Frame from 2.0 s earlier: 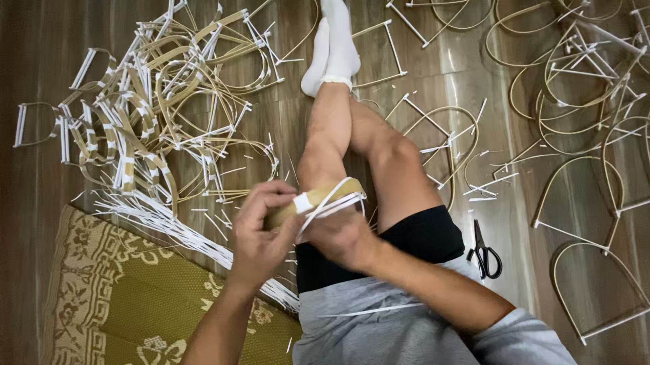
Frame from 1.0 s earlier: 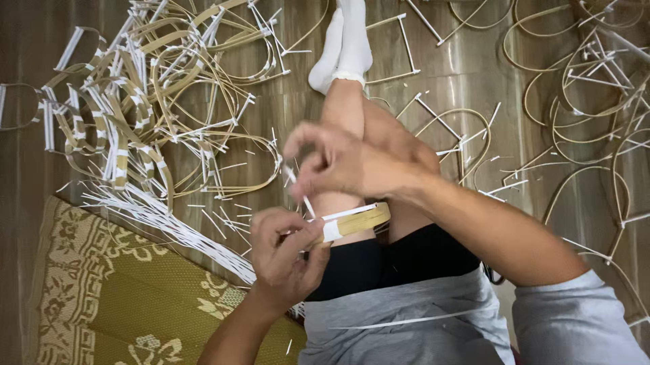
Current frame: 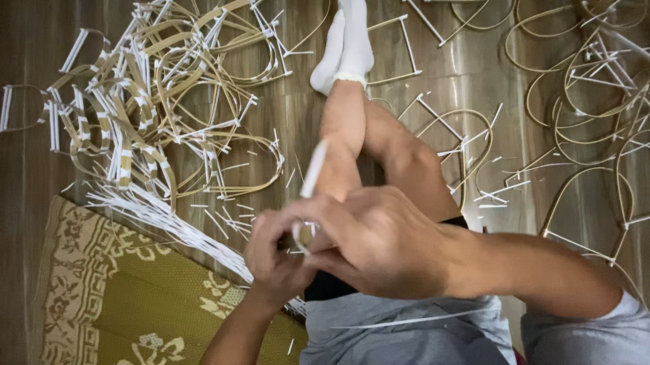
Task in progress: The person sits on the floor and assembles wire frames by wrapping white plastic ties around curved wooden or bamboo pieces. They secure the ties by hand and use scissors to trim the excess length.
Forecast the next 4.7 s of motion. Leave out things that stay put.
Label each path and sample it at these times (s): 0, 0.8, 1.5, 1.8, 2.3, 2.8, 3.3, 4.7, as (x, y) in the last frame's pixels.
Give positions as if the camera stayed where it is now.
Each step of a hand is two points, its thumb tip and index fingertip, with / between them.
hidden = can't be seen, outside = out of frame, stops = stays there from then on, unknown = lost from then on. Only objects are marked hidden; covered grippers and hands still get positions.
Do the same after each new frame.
curved bamboo frame bundle: (304, 235) (343, 212) (315, 221) (201, 215) (392, 267) (364, 278) (362, 251) (361, 254)
long white plastic tie: (311, 180) (505, 238) (305, 232) (351, 193) (489, 280) (474, 342) (416, 361) (441, 341)
left hand: (333, 244)/(299, 213) (333, 225)/(319, 212) (299, 244)/(283, 246) (174, 235)/(160, 239) (387, 278)/(381, 260) (373, 275)/(364, 263) (347, 266)/(335, 252) (358, 268)/(346, 255)
right hand: (317, 258)/(292, 208) (422, 228)/(423, 181) (439, 252)/(427, 226) (549, 179)/(537, 171) (413, 226)/(419, 219) (383, 272)/(387, 264) (381, 286)/(397, 284) (382, 256)/(384, 252)

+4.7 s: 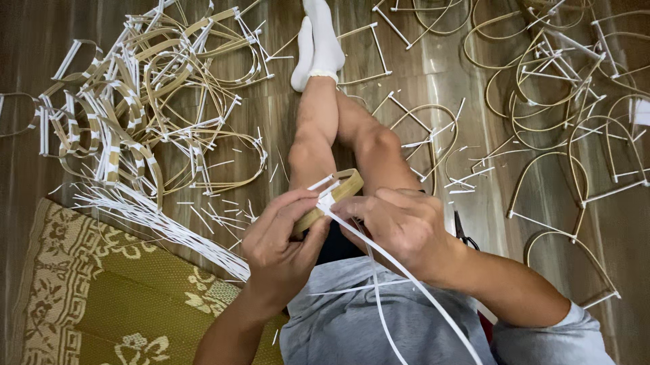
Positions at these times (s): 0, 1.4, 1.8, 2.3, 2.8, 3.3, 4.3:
curved bamboo frame bundle: (327, 200) (329, 203) (330, 205) (330, 211) (318, 238) (314, 238) (336, 236)
long white plastic tie: (401, 272) (397, 273) (404, 274) (394, 276) (388, 291) (383, 283) (313, 156)
left hand: (326, 214)/(313, 199) (328, 217)/(317, 203) (328, 221)/(317, 204) (327, 224)/(320, 208) (335, 241)/(329, 221) (331, 241)/(328, 224) (330, 249)/(321, 230)
right hand: (348, 205)/(347, 196) (342, 228)/(354, 207) (344, 229)/(355, 215) (345, 238)/(355, 218) (351, 247)/(351, 235) (342, 244)/(344, 225) (375, 178)/(363, 165)

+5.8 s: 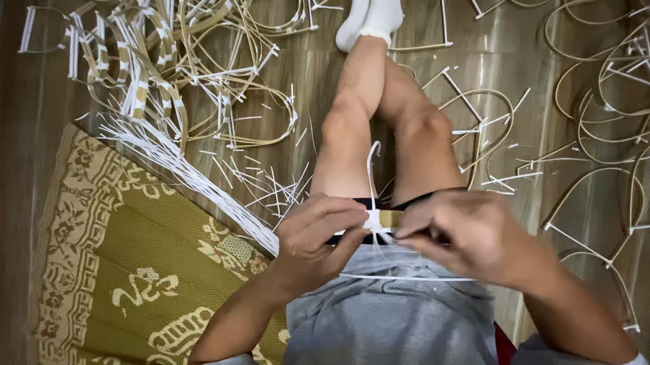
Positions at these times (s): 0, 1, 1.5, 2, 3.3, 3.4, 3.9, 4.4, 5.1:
curved bamboo frame bundle: (378, 219) (378, 222) (368, 210) (368, 208) (362, 208) (367, 215) (376, 214) (378, 224) (372, 221)
long white plastic tie: (373, 193) (387, 124) (392, 204) (393, 204) (412, 260) (404, 271) (406, 236) (434, 277) (361, 165)
left hand: (366, 225)/(362, 214) (361, 230)/(366, 224) (350, 215)/(359, 203) (340, 221)/(354, 199) (352, 218)/(350, 198) (368, 228)/(357, 205) (366, 223)/(357, 202) (371, 231)/(357, 207) (355, 235)/(356, 222)
right hand: (410, 238)/(412, 220) (389, 201)/(369, 180) (403, 254)/(397, 255) (396, 244)/(389, 254) (373, 232)/(373, 226) (371, 237)/(377, 236) (407, 293)/(381, 263) (373, 202)/(356, 187) (346, 278)/(362, 255)

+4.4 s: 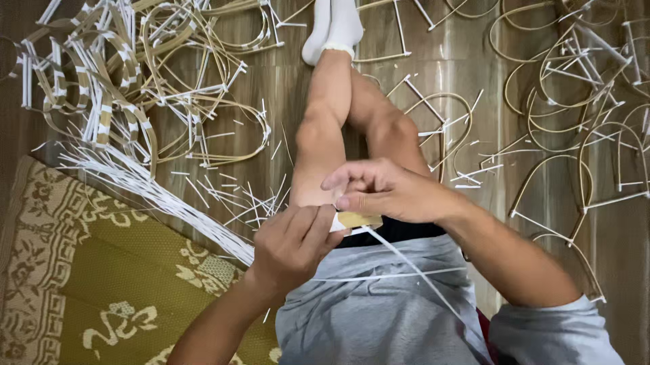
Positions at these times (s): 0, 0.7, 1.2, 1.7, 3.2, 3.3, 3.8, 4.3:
curved bamboo frame bundle: (350, 219) (343, 216) (339, 220) (319, 199) (323, 194) (323, 194) (319, 195) (310, 199)
long white plastic tie: (406, 262) (327, 165) (390, 236) (165, 279) (292, 259) (253, 271) (277, 258) (268, 259)
left hand: (345, 227)/(329, 205) (330, 231)/(328, 218) (323, 234)/(325, 231) outside (319, 210)/(311, 207) (316, 207)/(307, 207) (306, 216)/(305, 209) (302, 229)/(300, 219)
right hand: (344, 199)/(328, 188) (325, 274)/(336, 248) (346, 228)/(348, 195) (346, 203)/(348, 183) (334, 199)/(335, 181) (333, 200)/(334, 183) (329, 205)/(328, 191) (321, 217)/(317, 205)

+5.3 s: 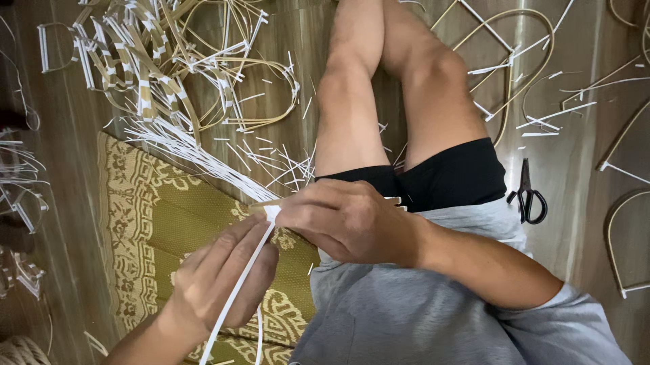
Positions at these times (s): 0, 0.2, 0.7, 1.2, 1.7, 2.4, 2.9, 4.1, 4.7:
curved bamboo frame bundle: (272, 210) (272, 209) (277, 210) (276, 215) (290, 239) (301, 223) (311, 231) (337, 177) (360, 189)
long white plastic tie: (240, 282) (242, 283) (253, 289) (224, 295) (278, 289) (306, 260) (200, 174) (297, 271) (249, 306)
left hand: (265, 237)/(261, 235) (268, 237)/(264, 237) (275, 245)/(268, 243) (273, 249)/(269, 239) (288, 233)/(287, 230) (283, 202)/(287, 203) (307, 211)/(310, 215) (331, 216)/(323, 210) (322, 235)/(325, 227)
right hand: (295, 228)/(280, 217) (295, 229)/(281, 220) (299, 236)/(283, 230) (306, 243)/(289, 240) (310, 252)/(301, 251) (334, 236)/(322, 237) (347, 244)/(325, 248) (371, 205)/(360, 175) (335, 220)/(331, 220)

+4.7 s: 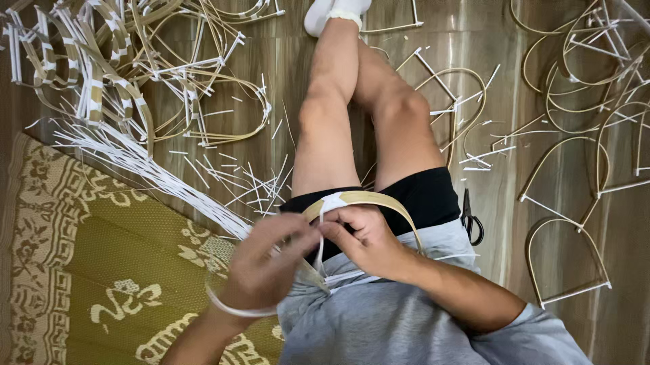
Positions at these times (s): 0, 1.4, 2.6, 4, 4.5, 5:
curved bamboo frame bundle: (345, 200) (283, 219) (307, 245) (320, 242) (321, 245) (319, 248)
long white plastic tie: (244, 311) (302, 308) (299, 292) (356, 242) (356, 244) (355, 250)
left hand: (315, 239)/(322, 230) (334, 226)/(344, 204) (276, 288)/(273, 281) (360, 259)/(359, 249) (360, 263)/(356, 248) (358, 269)/(357, 256)
right hand: (321, 228)/(317, 228) (336, 229)/(320, 217) (359, 249)/(344, 240) (373, 253)/(357, 242) (372, 258)/(356, 247) (370, 263)/(353, 252)

